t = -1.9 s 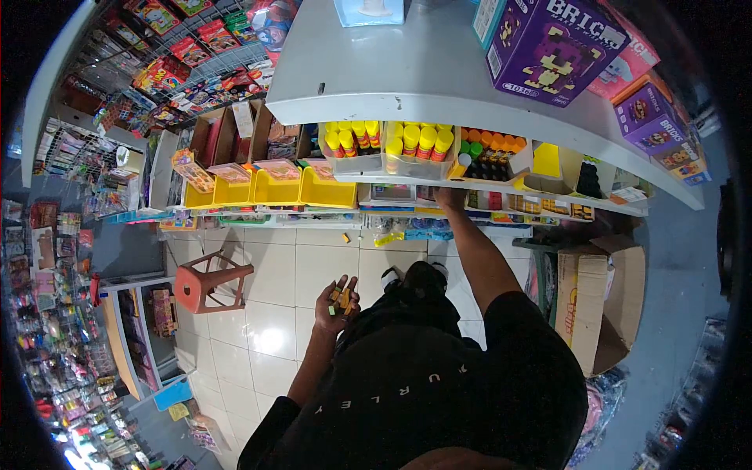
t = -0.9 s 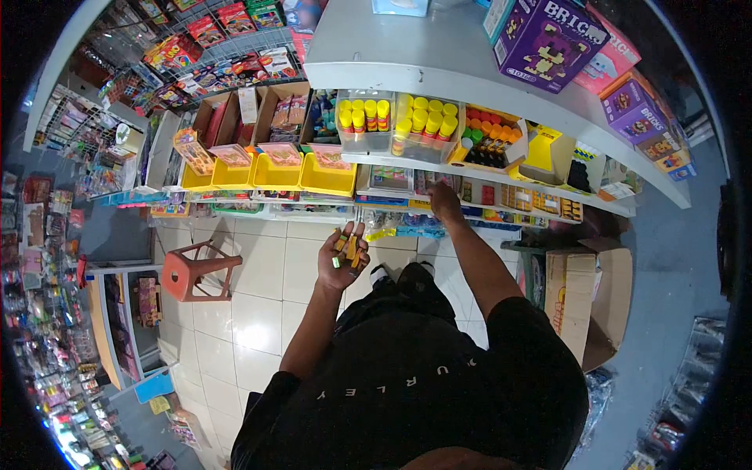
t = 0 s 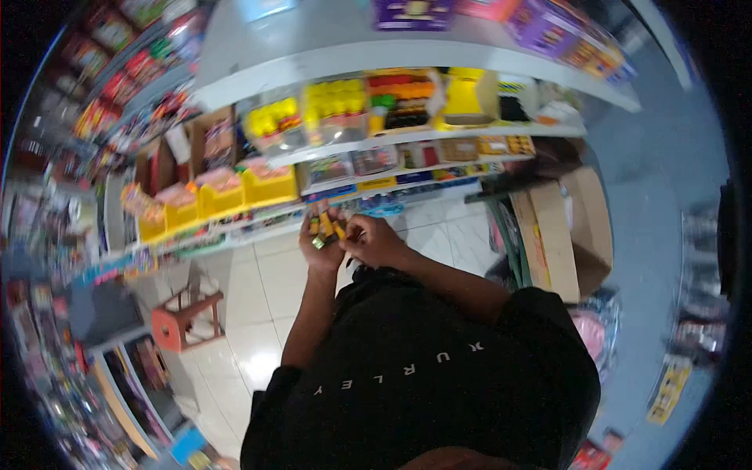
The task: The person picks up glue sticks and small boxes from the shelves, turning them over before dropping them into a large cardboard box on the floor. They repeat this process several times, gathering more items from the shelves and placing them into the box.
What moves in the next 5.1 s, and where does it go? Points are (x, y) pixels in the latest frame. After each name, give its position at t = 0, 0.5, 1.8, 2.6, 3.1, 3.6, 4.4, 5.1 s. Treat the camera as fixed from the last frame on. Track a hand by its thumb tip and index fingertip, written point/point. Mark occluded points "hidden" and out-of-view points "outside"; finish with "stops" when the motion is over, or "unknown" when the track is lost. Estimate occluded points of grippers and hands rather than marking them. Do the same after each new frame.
handful of small yellow and black erasers: (323, 227) (369, 218) (457, 226) (459, 219) (456, 221) (457, 222) (455, 225) (464, 187)
small orange eraser: (340, 231) (461, 212) hidden hidden hidden hidden hidden hidden
small green-tipped eraser: (318, 242) (361, 229) (456, 237) (459, 230) (455, 231) (457, 234) (455, 236) (459, 203)
left hand: (306, 215)/(317, 207) (359, 205)/(366, 196) (446, 214)/(451, 204) (448, 208)/(452, 199) (445, 209)/(448, 201) (446, 213)/(451, 203) (446, 212)/(446, 203) (450, 173)/(464, 162)
right hand: (343, 246)/(352, 238) (465, 208)/(461, 199) (527, 162)/(526, 152) (528, 140)/(532, 134) (519, 144)/(522, 135) (522, 144)/(527, 136) (526, 144)/(527, 136) (491, 186)/(488, 173)

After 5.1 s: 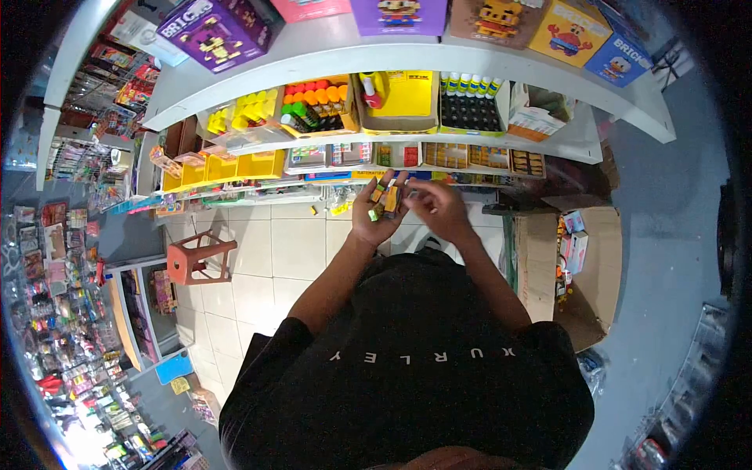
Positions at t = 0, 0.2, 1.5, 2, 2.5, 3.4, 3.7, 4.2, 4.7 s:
handful of small yellow and black erasers: (385, 197) (367, 209) (387, 234) (427, 195) (446, 190) (327, 247) (304, 249) (288, 232) (311, 187)
small green-tipped eraser: (375, 214) (361, 225) (388, 248) (427, 210) (460, 207) hidden hidden hidden hidden
left hand: (372, 181)/(391, 171) (361, 193)/(380, 180) (375, 216)/(385, 206) (416, 178)/(431, 170) (442, 180)/(456, 173) (322, 237)/(325, 234) (298, 240)/(300, 237) (283, 223)/(286, 219) (306, 175)/(319, 164)
right hand: (411, 202)/(411, 187) (374, 219)/(383, 201) (524, 136)/(527, 139) (499, 168)/(501, 167) (459, 214)/(459, 203) (391, 144)/(394, 140) (390, 135)/(395, 130) (393, 134)/(398, 129) (359, 179)/(365, 177)

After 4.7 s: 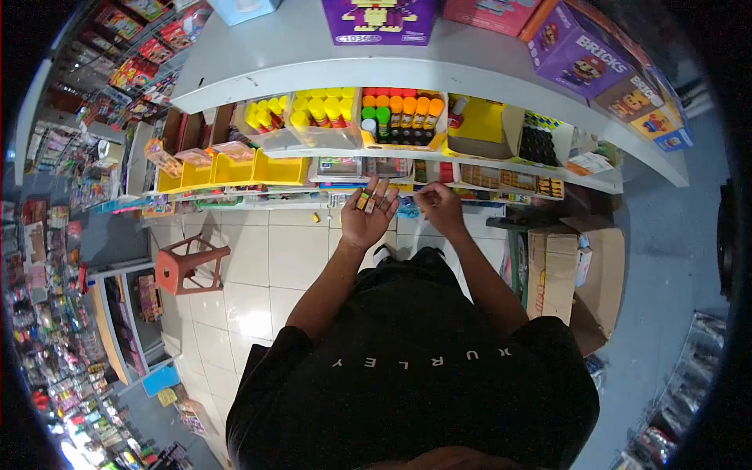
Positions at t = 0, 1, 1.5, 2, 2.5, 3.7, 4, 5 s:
handful of small yellow and black erasers: (365, 203) (307, 264) (307, 270) (315, 240) (373, 217) hidden hidden hidden
left hand: (360, 189)/(376, 178) (302, 257)/(307, 256) (303, 265)/(308, 265) (306, 235)/(318, 229) (357, 209)/(383, 203) (452, 256)/(444, 251) (453, 265)/(445, 261) (501, 254)/(491, 252)
right hand: (416, 197)/(420, 196) (381, 172)/(384, 167) (381, 160)/(383, 154) (386, 161)/(385, 158) (368, 220)/(371, 212) (526, 177)/(528, 178) (524, 173)/(524, 164) (579, 260)/(575, 260)

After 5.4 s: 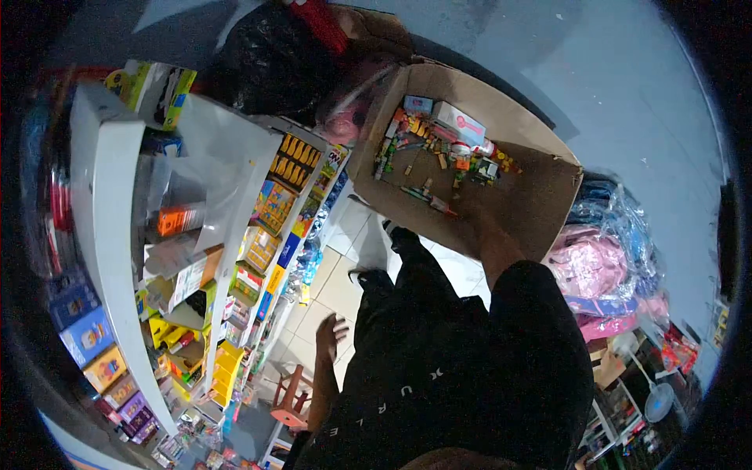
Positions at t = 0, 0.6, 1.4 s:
left hand: (332, 318)/(335, 314) (345, 342)/(347, 341) (349, 351)/(351, 350)
right hand: (454, 197)/(462, 186) (418, 155)/(424, 133) (418, 151)/(424, 141)

